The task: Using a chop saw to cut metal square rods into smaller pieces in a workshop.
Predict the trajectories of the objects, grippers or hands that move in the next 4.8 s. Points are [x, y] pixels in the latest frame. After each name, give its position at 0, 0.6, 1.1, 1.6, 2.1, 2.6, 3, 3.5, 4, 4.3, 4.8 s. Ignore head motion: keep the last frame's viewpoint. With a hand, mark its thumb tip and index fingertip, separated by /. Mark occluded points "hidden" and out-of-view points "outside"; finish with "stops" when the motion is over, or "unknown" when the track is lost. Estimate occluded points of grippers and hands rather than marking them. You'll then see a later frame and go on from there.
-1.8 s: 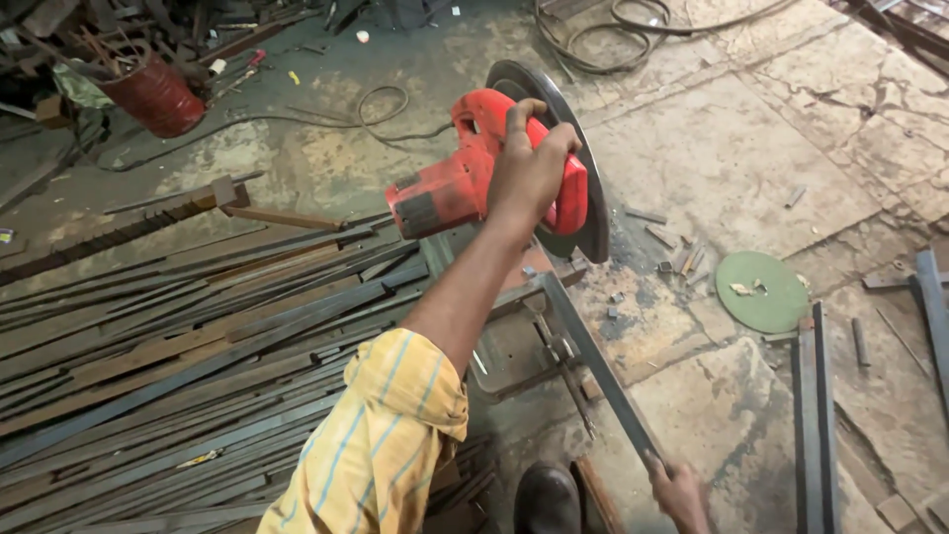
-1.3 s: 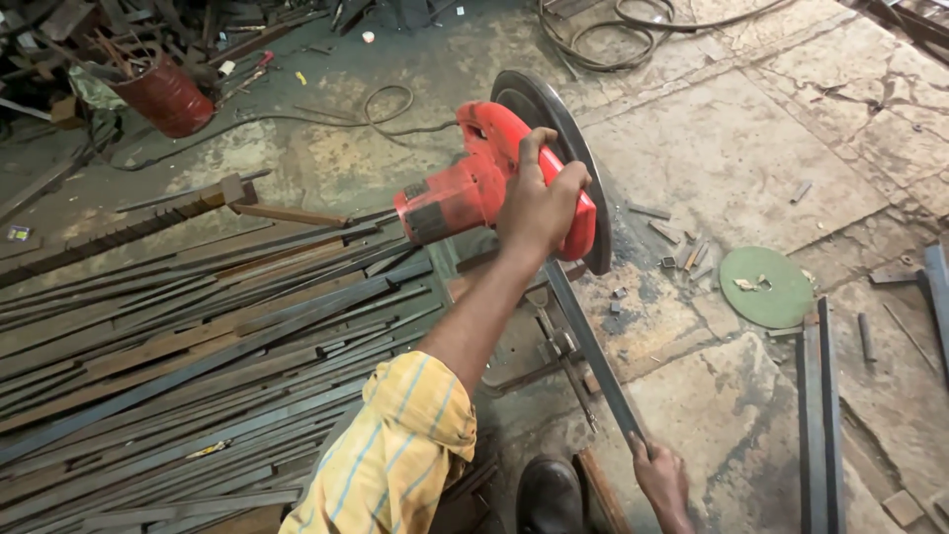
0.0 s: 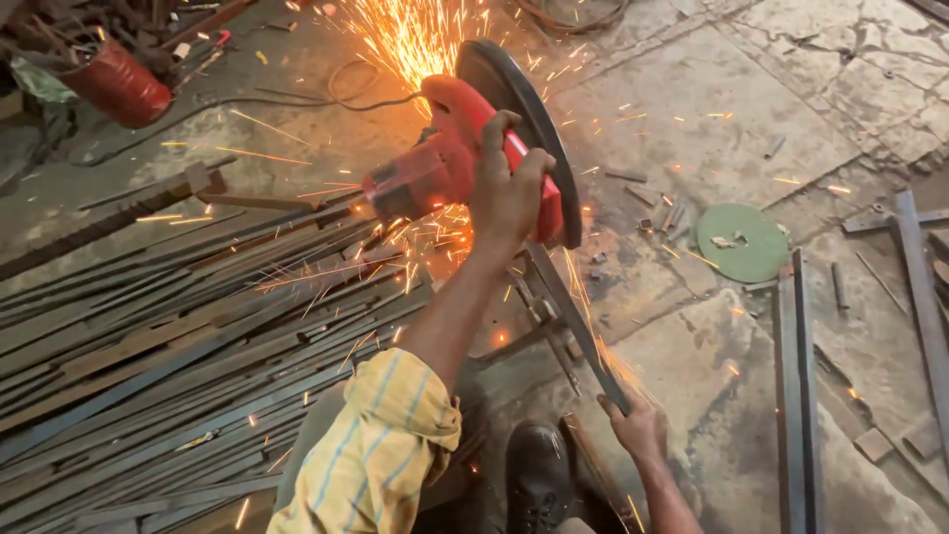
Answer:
red chop saw: [467, 160] [469, 155] [467, 155] [469, 154] [463, 148] [452, 139] [455, 143] [473, 139] [466, 133] [463, 130] [473, 127]
dark metal rod: [583, 338] [587, 339] [591, 343] [591, 339] [589, 338] [646, 360] [917, 370] outside stops
dark metal rod: [808, 393] [808, 393] [808, 393] [808, 393] [808, 393] [808, 393] [808, 393] [825, 410] [829, 408] [821, 414] [836, 376]
left hand: [542, 156]/[517, 117] [549, 161]/[519, 119] [550, 165]/[520, 123] [553, 170]/[523, 127] [537, 124]/[510, 89] [510, 75]/[491, 48] [487, 85]/[475, 56] [498, 77]/[486, 47] [494, 78]/[478, 46] [496, 78]/[479, 48] [509, 77]/[489, 46]
right hand: [600, 397]/[613, 392] [602, 395]/[616, 388] [604, 395]/[616, 396] [605, 393]/[623, 397] [617, 413]/[635, 397] [655, 446]/[653, 443] [841, 446]/[865, 457] [814, 495]/[848, 500] [810, 514]/[828, 518] [794, 508]/[811, 508] [794, 483]/[790, 499]

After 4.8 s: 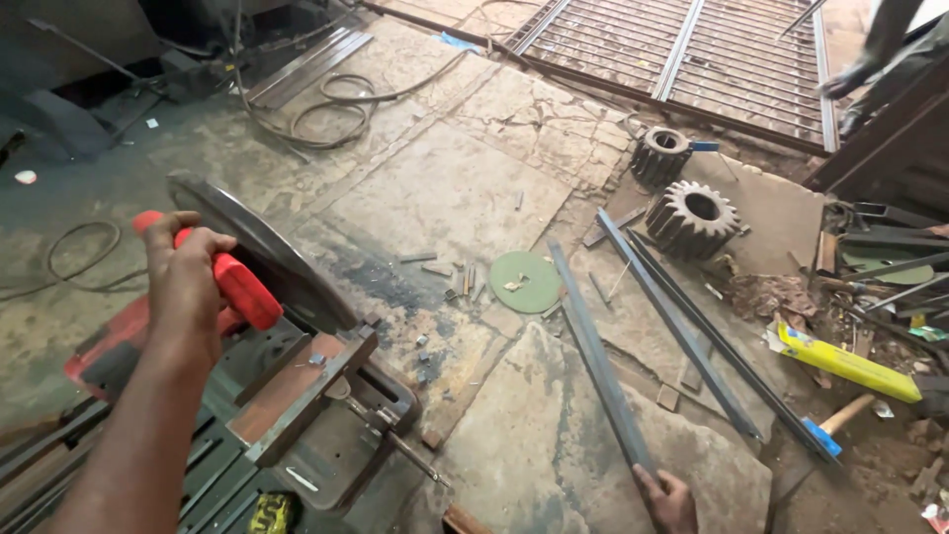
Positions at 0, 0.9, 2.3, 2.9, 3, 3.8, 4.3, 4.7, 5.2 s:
red chop saw: [205, 294] [197, 318] [211, 320] [216, 316] [216, 317] [218, 319] [222, 319] [201, 307] [172, 298]
dark metal rod: [605, 378] [448, 449] [420, 446] [425, 447] [427, 447] [427, 443] [427, 443] [425, 435] [514, 330]
left hand: [225, 240]/[199, 214] [258, 263]/[220, 241] [308, 307]/[263, 275] [317, 307]/[271, 275] [318, 307]/[272, 275] [321, 311]/[276, 280] [326, 317]/[283, 286] [268, 256]/[233, 233] [227, 222]/[204, 203]
right hand: [637, 468]/[641, 484] [539, 520]/[543, 502] [486, 487]/[498, 482] [487, 484]/[498, 480] [485, 485]/[496, 479] [486, 480]/[496, 470] [485, 483]/[500, 482] [506, 487]/[515, 463] [597, 464]/[589, 474]

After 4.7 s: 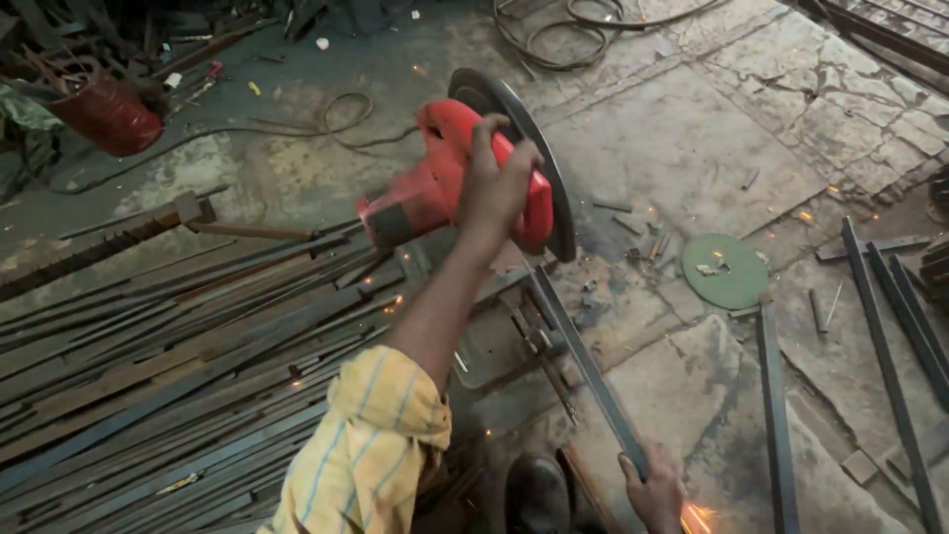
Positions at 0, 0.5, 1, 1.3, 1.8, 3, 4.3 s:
red chop saw: [460, 181] [444, 165] [449, 180] [458, 180] [440, 177] [464, 190] [470, 190]
dark metal rod: [589, 371] [729, 314] outside [775, 404] [612, 360] [571, 363] [579, 367]
left hand: [531, 152]/[503, 123] [514, 110]/[491, 88] [499, 130]/[478, 105] [500, 128]/[486, 102] [502, 122]/[486, 103] [530, 186]/[508, 148] [544, 207]/[518, 168]
right hand: [622, 455]/[640, 439] [727, 486]/[713, 491] [931, 497]/[905, 513] [739, 470]/[743, 473] [641, 443]/[632, 456] [600, 427]/[612, 432] [600, 422]/[613, 424]

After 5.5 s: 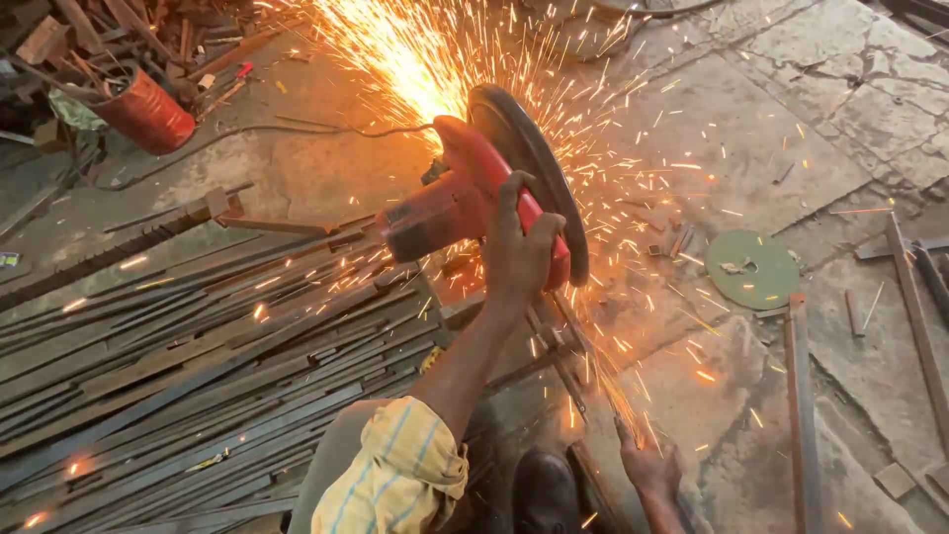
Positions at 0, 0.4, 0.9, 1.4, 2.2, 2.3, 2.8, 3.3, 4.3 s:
red chop saw: [477, 193] [480, 191] [479, 195] [477, 184] [450, 176] [450, 174] [454, 164] [448, 163] [457, 182]
dark metal rod: [596, 371] [600, 371] [599, 367] [600, 366] outside outside stops
rust-tipped metal rod: [804, 412] [804, 412] [804, 412] [804, 412] [804, 412] [804, 412] [807, 434] [796, 430] [596, 375]
left hand: [555, 219]/[528, 179] [560, 222]/[532, 181] [562, 228]/[536, 189] [548, 170]/[522, 134] [495, 105]/[480, 83] [495, 105]/[479, 84] [495, 97]/[481, 77] [487, 95]/[475, 76] [515, 145]/[493, 118]
right hand: [619, 421]/[632, 420] [621, 419]/[633, 415] [623, 416]/[636, 416] [635, 438]/[648, 434] outside [891, 498]/[911, 501] [800, 531]/outside [796, 531]/outside [638, 468]/[652, 458]

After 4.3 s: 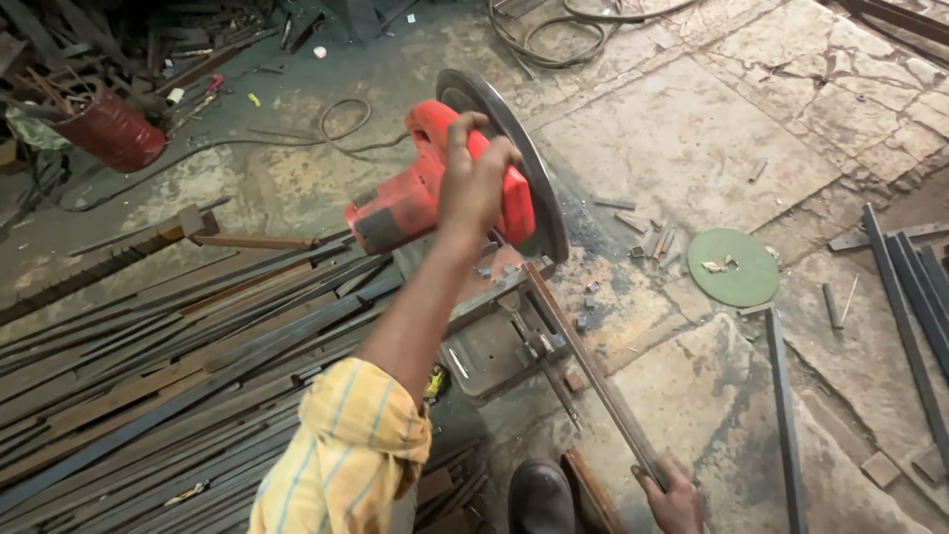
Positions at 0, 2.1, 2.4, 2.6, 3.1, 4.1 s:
red chop saw: [449, 185] [425, 127] [432, 123] [430, 135] [463, 165] [470, 197]
left hand: [508, 147]/[485, 120] [386, 344]/[368, 303] [389, 23]/[419, 81] [419, 6]/[434, 67] [517, 113]/[451, 88] [540, 213]/[507, 161]

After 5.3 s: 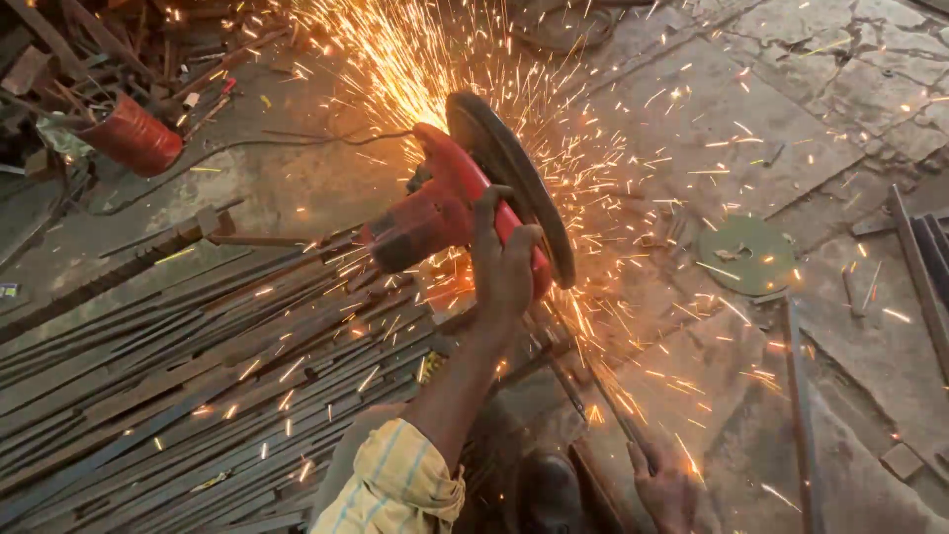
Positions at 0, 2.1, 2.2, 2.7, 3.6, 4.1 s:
red chop saw: [464, 200] [440, 181] [439, 190] [447, 178] [464, 208] [465, 208]
rust-tipped metal rod: [601, 383] [841, 466] [905, 507] [607, 353] [611, 377] [605, 379]
left hand: [531, 230]/[512, 193] [481, 111]/[467, 96] [481, 114]/[468, 100] [492, 108]/[478, 95] [545, 214]/[510, 175] [545, 221]/[514, 181]
right hand: [634, 448]/[645, 438] outside outside/[939, 483] [647, 415]/[646, 432] [657, 456]/[666, 460] [651, 455]/[660, 456]

